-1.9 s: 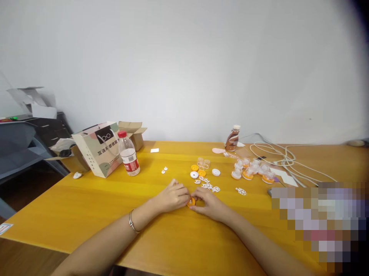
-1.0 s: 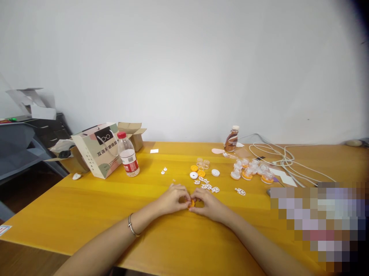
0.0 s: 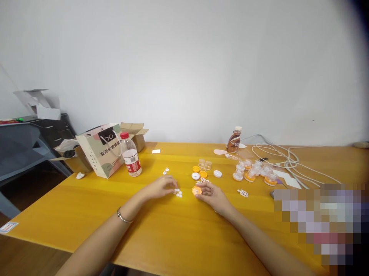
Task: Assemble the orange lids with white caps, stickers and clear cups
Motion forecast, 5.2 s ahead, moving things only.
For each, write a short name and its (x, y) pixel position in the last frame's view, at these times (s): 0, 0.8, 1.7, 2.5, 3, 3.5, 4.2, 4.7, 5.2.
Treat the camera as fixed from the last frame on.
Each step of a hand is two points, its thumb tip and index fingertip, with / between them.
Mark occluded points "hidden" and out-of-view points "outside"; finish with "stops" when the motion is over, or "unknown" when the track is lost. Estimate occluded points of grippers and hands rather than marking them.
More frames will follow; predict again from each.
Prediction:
orange lid: (197, 191) (193, 195) (195, 195) (192, 197) (191, 200) (192, 198) (192, 193) (193, 198) (192, 201)
left hand: (178, 192)/(179, 190) (187, 195)/(187, 195) (182, 199)/(180, 196) (188, 192)/(191, 191) (191, 195)/(191, 196) (193, 193)/(191, 193) (191, 189)/(189, 187) (190, 195)/(194, 197) (189, 198)/(192, 200)
right hand: (195, 195)/(196, 187) (194, 199)/(194, 190) (195, 199)/(195, 190) (191, 198)/(189, 190) (191, 199)/(191, 187) (192, 199)/(193, 191) (193, 197)/(190, 187) (193, 198)/(194, 188) (193, 203)/(193, 196)

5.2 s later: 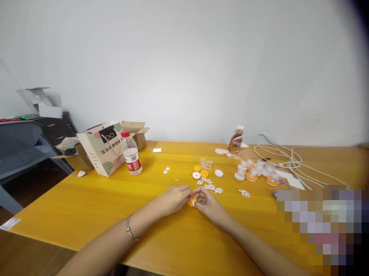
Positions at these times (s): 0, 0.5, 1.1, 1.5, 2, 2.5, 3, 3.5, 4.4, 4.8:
orange lid: (193, 201) (195, 191) (200, 185) (200, 184) (201, 186) (201, 188) (198, 194) (197, 195) (198, 190) (197, 194)
white round cap: (219, 173) (219, 173) (219, 173) (219, 173) (204, 168) (196, 187) (195, 192) (195, 195) (185, 207) (185, 208)
left hand: (190, 197)/(193, 199) (189, 185)/(191, 184) (206, 165)/(207, 164) (217, 172)/(218, 170) (205, 170)/(205, 169) (195, 191)/(199, 181) (196, 197)/(198, 188) (195, 198)/(198, 190) (190, 214)/(192, 203) (193, 199)/(195, 199)
right hand: (194, 202)/(194, 195) (197, 193)/(199, 188) (200, 190)/(202, 181) (200, 189)/(202, 179) (200, 191)/(203, 181) (197, 193)/(200, 185) (199, 198)/(196, 193) (194, 200)/(193, 191) (198, 195)/(196, 186) (197, 197)/(193, 189)

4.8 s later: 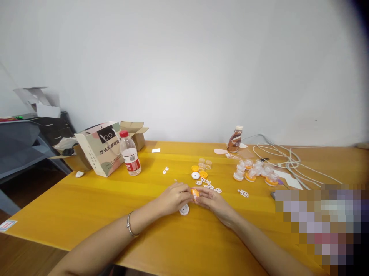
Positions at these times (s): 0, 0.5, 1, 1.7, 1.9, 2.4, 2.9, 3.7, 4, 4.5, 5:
orange lid: (195, 194) (195, 197) (193, 198) (198, 188) (199, 187) (196, 192) (196, 195) (194, 194) (191, 209) hidden hidden
white round cap: (184, 209) (184, 209) (184, 209) (184, 208) (188, 198) (192, 191) (193, 194) (190, 195) (191, 205) (193, 210) (193, 210)
white lattice piece: hidden hidden hidden hidden hidden hidden hidden hidden (217, 190) (214, 192) (207, 187)
left hand: (192, 200)/(194, 199) (191, 194)/(195, 193) (193, 193)/(193, 194) (187, 212)/(190, 200) (188, 205)/(192, 197) (193, 198)/(194, 188) (195, 199)/(193, 196) (193, 199)/(194, 191) (192, 212)/(195, 207) (198, 187)/(201, 183) (193, 185)/(192, 186)
right hand: (196, 197)/(192, 189) (195, 196)/(191, 191) (194, 198)/(192, 190) (199, 192)/(197, 183) (199, 191)/(197, 182) (194, 197)/(192, 186) (197, 200)/(190, 188) (196, 199)/(191, 187) (216, 181)/(217, 181) (214, 193)/(213, 193) (208, 184)/(208, 182)

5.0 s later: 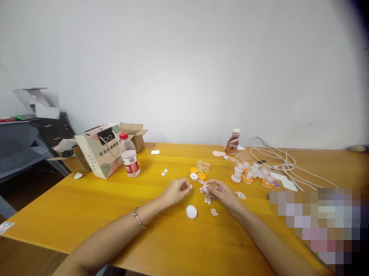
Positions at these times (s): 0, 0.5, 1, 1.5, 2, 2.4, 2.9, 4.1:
white lattice piece: (205, 189) (196, 193) (196, 192) (196, 192) (209, 181) (204, 185) stops
left hand: (192, 187)/(191, 188) (192, 191)/(190, 186) (193, 192)/(195, 187) (193, 193)/(197, 188) (197, 195)/(201, 187) (203, 191)/(207, 182) (200, 192)/(204, 186) (190, 192)/(190, 190)
right hand: (206, 186)/(206, 184) (198, 191)/(202, 191) (199, 191)/(195, 189) (200, 189)/(195, 190) (208, 182)/(206, 181) (204, 186)/(202, 184) (201, 189)/(198, 186) (202, 187)/(200, 182)

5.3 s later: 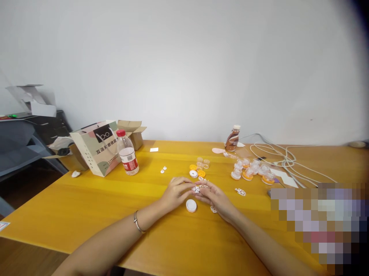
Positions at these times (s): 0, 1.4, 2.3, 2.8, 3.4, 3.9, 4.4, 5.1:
orange lid: hidden hidden (196, 197) (197, 196) (198, 194) (198, 199) (198, 205) (196, 206)
white round cap: (191, 205) (191, 205) (196, 194) (196, 190) (196, 192) (195, 192) (196, 201) (194, 203)
white lattice piece: (197, 189) (191, 201) (197, 194) (195, 188) hidden hidden (195, 194) (192, 196)
small white lattice piece: (195, 189) (190, 199) hidden hidden hidden hidden hidden hidden
clear plastic cup: (199, 160) (199, 160) (199, 162) (189, 181) (189, 186) (191, 184) (195, 193) (192, 196)
left hand: (194, 192)/(197, 186) (192, 204)/(194, 201) (204, 167)/(201, 163) (190, 183)/(190, 176) (195, 189)/(195, 187) (195, 188)/(194, 182) (194, 192)/(202, 185) (189, 197)/(203, 191)
right hand: (200, 188)/(197, 183) (194, 209)/(194, 203) (194, 200)/(196, 192) (195, 195)/(193, 189) (194, 197)/(192, 193) (193, 197)/(188, 191) (199, 200)/(196, 205) (194, 204)/(193, 207)

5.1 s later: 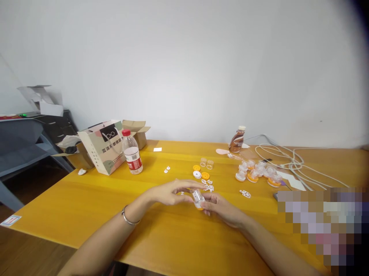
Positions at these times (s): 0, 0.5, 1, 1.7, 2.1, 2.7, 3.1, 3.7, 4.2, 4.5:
white round cap: (199, 203) (196, 202) (199, 200) (199, 200) (206, 201) (201, 196) (202, 196) (200, 205) (201, 201) (200, 201)
white lattice piece: (197, 197) hidden hidden hidden (205, 193) hidden hidden (198, 198) stops
clear plastic cup: (197, 196) (194, 196) (196, 196) (196, 196) (205, 191) (199, 188) (199, 189) (198, 197) stops
left hand: (194, 198)/(208, 192) (197, 198)/(199, 191) (197, 196)/(196, 193) (196, 196)/(201, 192) (197, 187)/(208, 181) (203, 193)/(195, 184) (202, 189)/(197, 183) (199, 193)/(205, 185) (197, 194)/(201, 191) (195, 196)/(205, 193)
right hand: (199, 205)/(197, 208) (196, 204)/(193, 205) (195, 203)/(194, 203) (198, 203)/(196, 205) (212, 197)/(201, 201) (202, 199)/(199, 202) (201, 198)/(198, 200) (202, 200)/(196, 205) (199, 203)/(195, 201) (198, 203)/(192, 201)

